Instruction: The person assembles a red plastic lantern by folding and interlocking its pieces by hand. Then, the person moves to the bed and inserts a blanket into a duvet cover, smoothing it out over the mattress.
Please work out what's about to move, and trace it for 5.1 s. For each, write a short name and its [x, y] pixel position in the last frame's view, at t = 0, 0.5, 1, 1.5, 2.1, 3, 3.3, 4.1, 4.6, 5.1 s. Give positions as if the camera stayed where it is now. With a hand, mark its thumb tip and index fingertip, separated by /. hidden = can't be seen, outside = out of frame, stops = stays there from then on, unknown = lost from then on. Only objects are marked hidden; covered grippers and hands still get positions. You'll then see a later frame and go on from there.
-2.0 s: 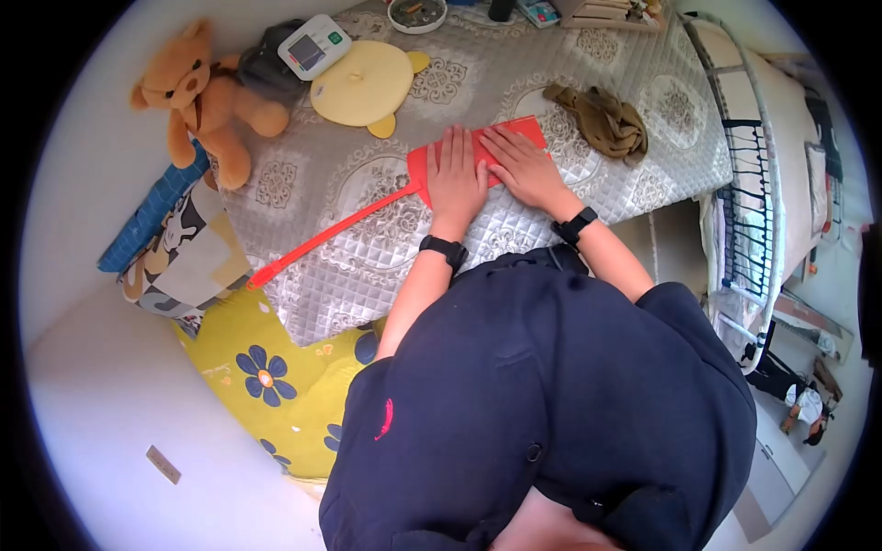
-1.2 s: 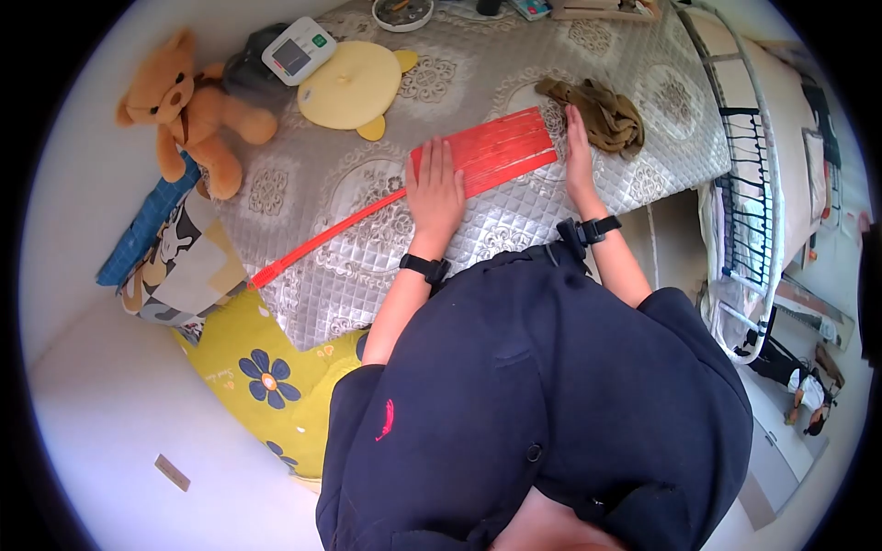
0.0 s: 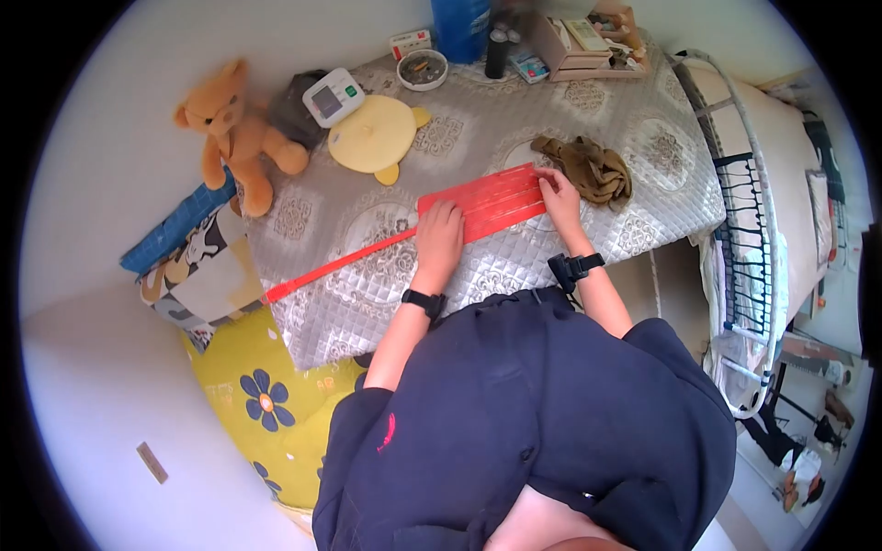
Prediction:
red plastic fly swatter: [449, 205] [457, 214] [459, 234] [452, 238] [451, 247] [471, 280] [468, 280] [460, 261] [452, 271] [445, 269]
left hand: [461, 218]/[457, 206] [468, 227]/[465, 223] [459, 248]/[459, 244] [469, 265]/[462, 257] [444, 259]/[436, 243] [452, 262]/[451, 254] [452, 272]/[453, 255] [450, 268]/[461, 258] [445, 254]/[448, 255] [429, 242]/[431, 243]
right hand: [538, 181]/[533, 172] [540, 212]/[541, 206] [523, 268]/[520, 262] [503, 231]/[501, 227] [461, 241]/[462, 237] [470, 265]/[464, 262] [472, 272]/[464, 272] [459, 272]/[462, 267] [456, 256]/[460, 251] [453, 260]/[448, 244]

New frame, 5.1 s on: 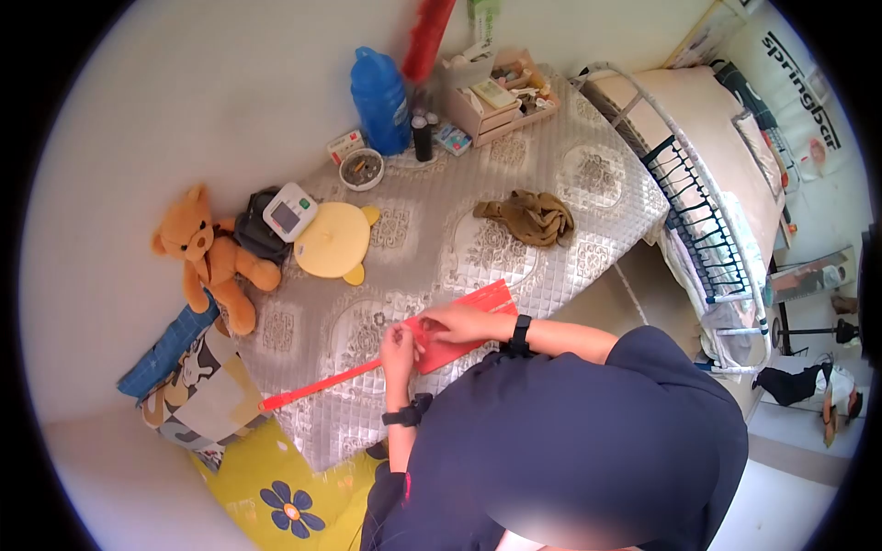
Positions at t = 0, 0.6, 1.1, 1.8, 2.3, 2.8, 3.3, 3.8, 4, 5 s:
red plastic fly swatter: [427, 347] [419, 345] [415, 344] [435, 324] [435, 324] [432, 326] [430, 325] [443, 336] [443, 338] [453, 346]
left hand: [407, 327]/[409, 327] [356, 354]/[357, 355] [325, 382]/[325, 379] [453, 323]/[446, 315] [462, 325]/[460, 315] [456, 319]/[453, 313] [451, 315]/[450, 310] [439, 323]/[438, 309] [442, 328]/[440, 321] [442, 335]/[438, 327]
right hand: [432, 337]/[424, 324] [431, 336]/[424, 329] [432, 336]/[422, 330] [466, 302]/[458, 302] [459, 310]/[455, 304] [463, 301]/[465, 298] [462, 301]/[467, 297] [444, 318]/[444, 310] [447, 320]/[444, 315] [462, 313]/[455, 309]

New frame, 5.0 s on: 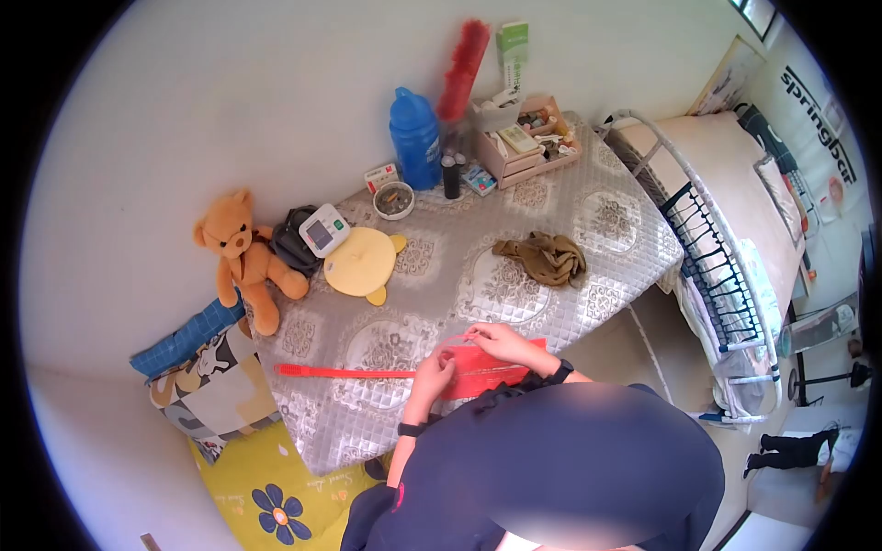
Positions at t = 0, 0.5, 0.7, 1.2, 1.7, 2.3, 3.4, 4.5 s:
red plastic fly swatter: [460, 372] [450, 369] [448, 364] [460, 338] [467, 340] stops
left hand: [451, 361]/[449, 354] [426, 344]/[428, 338] [444, 343]/[446, 329] [468, 344]/[466, 339] [470, 337]/[468, 340] [470, 339]/[468, 342] [461, 335]/[464, 332] [459, 335]/[459, 332]
right hand: [472, 340]/[465, 336] [474, 363]/[469, 349] [458, 358]/[454, 352] [473, 337]/[472, 332] [506, 301]/[506, 297] [508, 314]/[499, 305] [479, 336]/[477, 330] [488, 324]/[488, 317]

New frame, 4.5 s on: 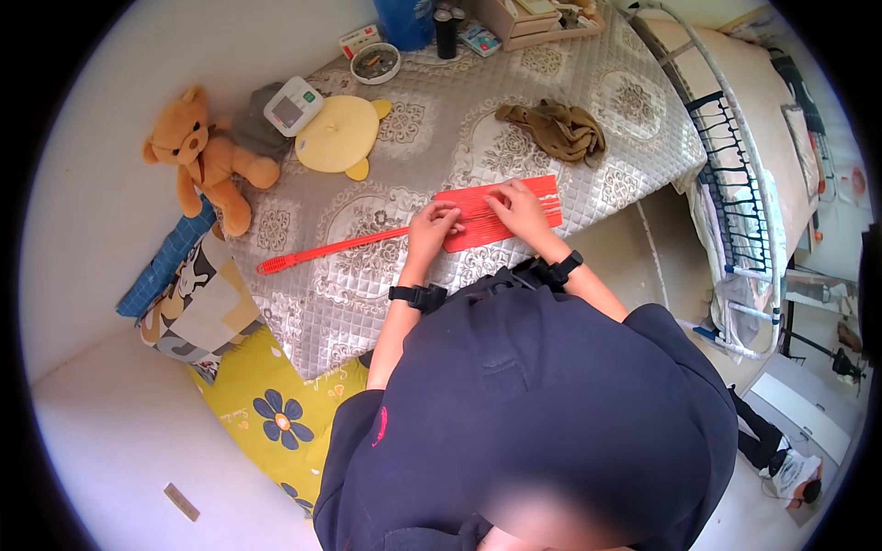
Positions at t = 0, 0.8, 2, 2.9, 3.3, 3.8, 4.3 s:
right hand: [490, 198]/[490, 190] [479, 212]/[465, 205] [464, 221]/[464, 213] [481, 208]/[479, 204] [492, 188]/[493, 190] [520, 167]/[518, 169] [519, 176]/[515, 167]

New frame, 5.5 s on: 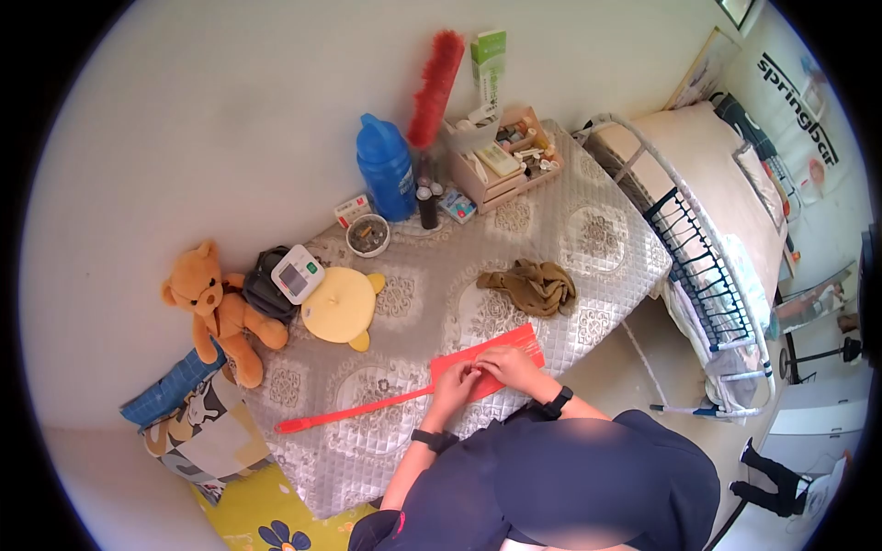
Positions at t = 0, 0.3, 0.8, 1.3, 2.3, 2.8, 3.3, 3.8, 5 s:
left hand: [476, 369]/[474, 363] [475, 367]/[470, 362] [477, 372]/[475, 369] [473, 371]/[470, 361] [467, 363]/[465, 355] [446, 373]/[450, 367] [432, 389]/[432, 396] [405, 407]/[406, 409] [469, 380]/[462, 355]
right hand: [483, 364]/[480, 360] [476, 362]/[473, 358] [487, 361]/[492, 362] [475, 352]/[475, 355] [474, 348]/[472, 344] [453, 376]/[451, 368] [446, 383]/[448, 378] [447, 359]/[444, 360] [492, 370]/[492, 339]

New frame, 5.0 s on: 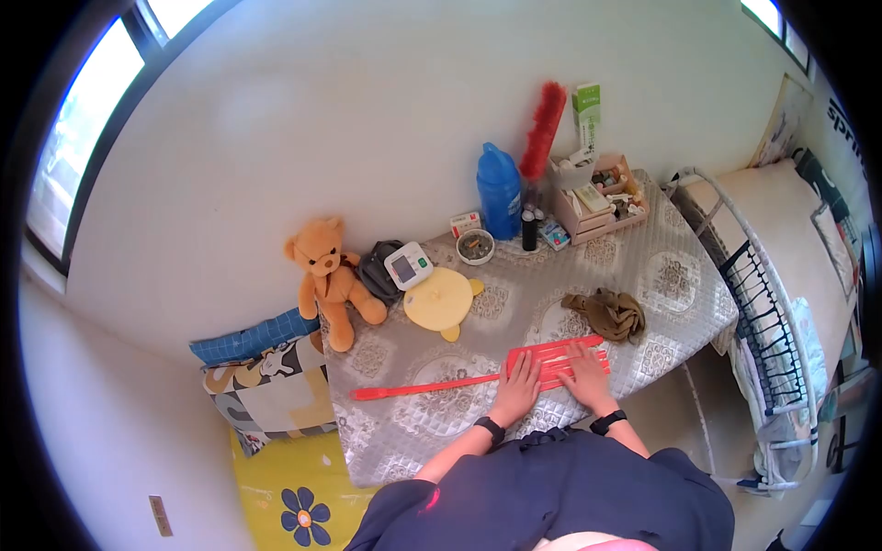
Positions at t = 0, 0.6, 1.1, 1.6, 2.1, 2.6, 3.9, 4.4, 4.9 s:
red plastic fly swatter: [532, 366] [529, 360] [533, 366] [533, 364] [529, 367] [529, 365] [499, 359] [455, 381] [476, 379]
left hand: [538, 384]/[537, 360] [552, 381]/[550, 356] [545, 388]/[541, 362] [546, 390]/[541, 364] [542, 392]/[540, 371] [546, 387]/[540, 373] [443, 391]/[431, 383] [459, 378]/[439, 375] [484, 374]/[467, 363]
right hand: [560, 378]/[565, 351] [557, 371]/[564, 344] [568, 359]/[581, 334] [580, 358]/[593, 333] [609, 329]/[616, 312] [589, 339]/[602, 317] [520, 371]/[519, 378] [583, 317]/[604, 285] [520, 372]/[514, 361]

